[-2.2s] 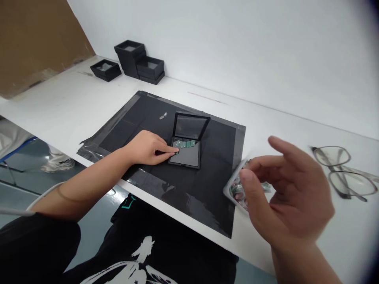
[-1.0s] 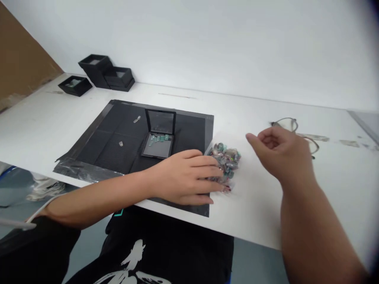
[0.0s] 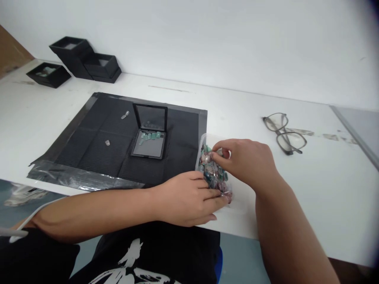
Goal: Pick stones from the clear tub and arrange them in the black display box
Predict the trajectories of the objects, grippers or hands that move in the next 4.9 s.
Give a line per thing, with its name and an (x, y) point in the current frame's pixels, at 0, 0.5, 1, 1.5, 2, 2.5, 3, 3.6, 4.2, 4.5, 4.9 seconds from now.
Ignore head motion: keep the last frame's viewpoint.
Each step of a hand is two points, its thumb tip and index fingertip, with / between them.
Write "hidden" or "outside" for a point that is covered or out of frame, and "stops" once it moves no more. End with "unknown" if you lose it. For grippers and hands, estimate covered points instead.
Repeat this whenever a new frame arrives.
clear plastic tub of stones: (216, 174) (215, 174) (215, 171) (209, 164) (203, 184) (222, 170) (232, 156) stops
black hinged display box: (150, 134) (150, 134) (150, 134) (150, 134) (150, 134) (150, 134) (150, 134) (150, 134) (150, 134) (149, 135) (165, 145)
small green stone: hidden hidden hidden (235, 159) hidden hidden hidden hidden (169, 178) (170, 178) (174, 164)
left hand: (219, 219)/(227, 199) (218, 214)/(227, 198) (216, 216)/(227, 198) (228, 243)/(221, 206) (204, 165)/(211, 166) (190, 191)/(202, 207) (167, 197)/(170, 194) (173, 189)/(185, 189) (126, 107)/(126, 91) (143, 118)/(142, 109) (157, 135)/(158, 135)
right hand: (215, 153)/(216, 155) (214, 151)/(210, 154) (216, 149)/(213, 154) (227, 156)/(225, 151) (211, 168)/(201, 168) (218, 149)/(217, 144) (179, 215)/(164, 186) (174, 200)/(167, 186) (169, 183)/(171, 175) (169, 181)/(171, 175) (173, 170)/(175, 162)

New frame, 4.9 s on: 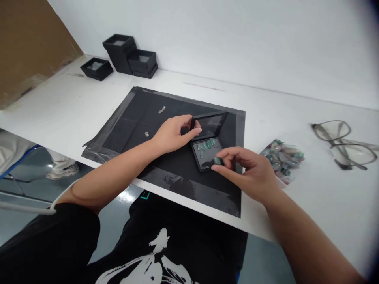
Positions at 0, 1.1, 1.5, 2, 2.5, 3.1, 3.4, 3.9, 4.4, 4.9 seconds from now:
clear plastic tub of stones: (281, 161) (281, 161) (281, 161) (281, 161) (255, 165) (249, 165) (245, 161) stops
black hinged display box: (207, 141) (210, 144) (209, 143) (200, 135) (199, 129) stops
small green stone: (217, 161) (208, 158) (208, 158) (196, 147) hidden hidden hidden hidden hidden hidden
left hand: (200, 130)/(198, 131) (201, 135)/(201, 131) (203, 134)/(197, 135) (195, 114)/(192, 104) (210, 152)/(236, 139) (212, 168)/(229, 167) (214, 168)/(223, 168) (214, 168)/(217, 170) stops
right hand: (216, 166)/(217, 159) (212, 161)/(208, 157) (216, 161)/(209, 151) (265, 177)/(282, 155) (286, 199)/(267, 198) (314, 162)/(288, 164) (231, 158)/(223, 156) (235, 159)/(228, 159) (229, 164)/(222, 163) (237, 159)/(232, 159)

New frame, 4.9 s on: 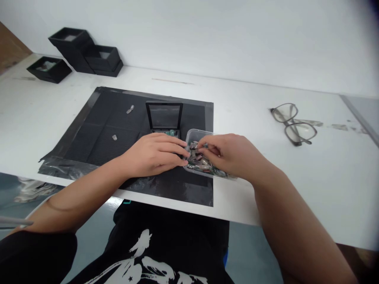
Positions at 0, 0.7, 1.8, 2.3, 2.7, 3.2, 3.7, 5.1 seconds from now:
oblong green stone: hidden hidden hidden (192, 151) (188, 151) (184, 152) (179, 154) (182, 161)
left hand: (180, 165)/(183, 165) (180, 164)/(182, 164) (190, 161)/(191, 156) (189, 155)/(192, 143) (185, 150)/(188, 148) (179, 150)/(179, 150) (174, 151)/(176, 145) (174, 156)/(181, 158)
right hand: (204, 151)/(200, 152) (195, 165)/(193, 165) (198, 152)/(190, 154) (199, 148)/(196, 153) (195, 152)/(191, 153) (192, 162)/(185, 155) (195, 159)/(197, 160) (197, 162)/(191, 160)

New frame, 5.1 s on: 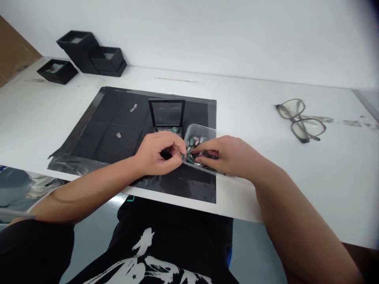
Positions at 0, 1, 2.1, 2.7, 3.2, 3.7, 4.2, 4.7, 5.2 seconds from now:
oblong green stone: (184, 157) (156, 160) (175, 164) (180, 155) (181, 150) (175, 148) (177, 147) (180, 150) (183, 161)
left hand: (176, 152)/(183, 153) (158, 149)/(158, 158) (176, 163)/(184, 156) (179, 150)/(192, 133) (181, 150)/(193, 136) (176, 144)/(193, 126) (176, 146)/(193, 123) (184, 153)/(200, 130) (186, 155)/(193, 145)
right hand: (199, 158)/(194, 157) (223, 133)/(222, 133) (175, 172)/(168, 160) (181, 163)/(173, 143) (178, 159)/(175, 144) (173, 157)/(171, 139) (173, 158)/(173, 139) (177, 151)/(184, 148) (182, 146)/(194, 154)

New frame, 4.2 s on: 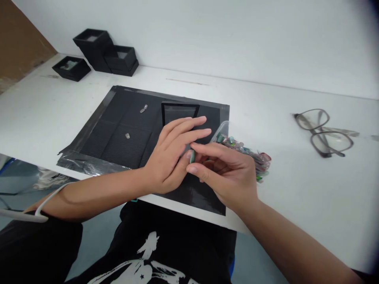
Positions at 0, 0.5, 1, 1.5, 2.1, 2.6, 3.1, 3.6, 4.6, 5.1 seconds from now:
oblong green stone: (192, 156) (196, 159) (197, 170) (192, 170) (189, 166) (188, 168) (186, 173) (186, 174) (184, 169) (188, 178)
left hand: (191, 155)/(213, 132) (200, 163)/(218, 139) (201, 165)/(207, 154) (199, 166)/(207, 161) (198, 164)/(212, 157) (200, 167)/(209, 161) (196, 174)/(174, 197) (190, 176)/(175, 195) (189, 172)/(171, 194) (194, 178)/(177, 196)
right hand: (187, 166)/(189, 147) (193, 161)/(201, 158) (199, 156)/(209, 164) (190, 158)/(199, 162) (209, 153)/(197, 155) (187, 173)/(185, 166) (185, 175)/(185, 169) (184, 179)/(183, 175) (192, 190)/(190, 155) (189, 180)/(181, 175)

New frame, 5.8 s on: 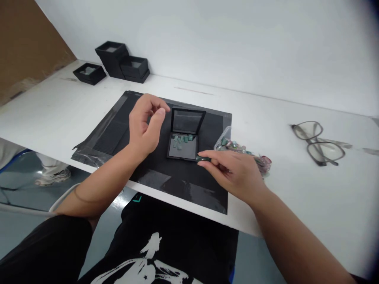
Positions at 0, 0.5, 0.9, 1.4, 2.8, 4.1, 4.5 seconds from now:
clear plastic tub of stones: (242, 155) (242, 155) (242, 155) (242, 155) (242, 155) (248, 150) (245, 152)
black hinged display box: (184, 136) (187, 140) (189, 145) stops
oblong green stone: (203, 159) (193, 156) (192, 161) (190, 159) (190, 159) hidden hidden
left hand: (164, 107)/(168, 112) (182, 123)/(178, 117) (185, 131)/(184, 123) (187, 133)/(185, 129) (187, 138)/(182, 98) (239, 170)/(254, 173) (234, 170)/(253, 175)
right hand: (202, 162)/(199, 157) (197, 157)/(195, 153) (199, 161)/(190, 161) (198, 158)/(188, 156) (287, 142)/(289, 144) (236, 146)/(233, 144) (238, 146)/(235, 151)

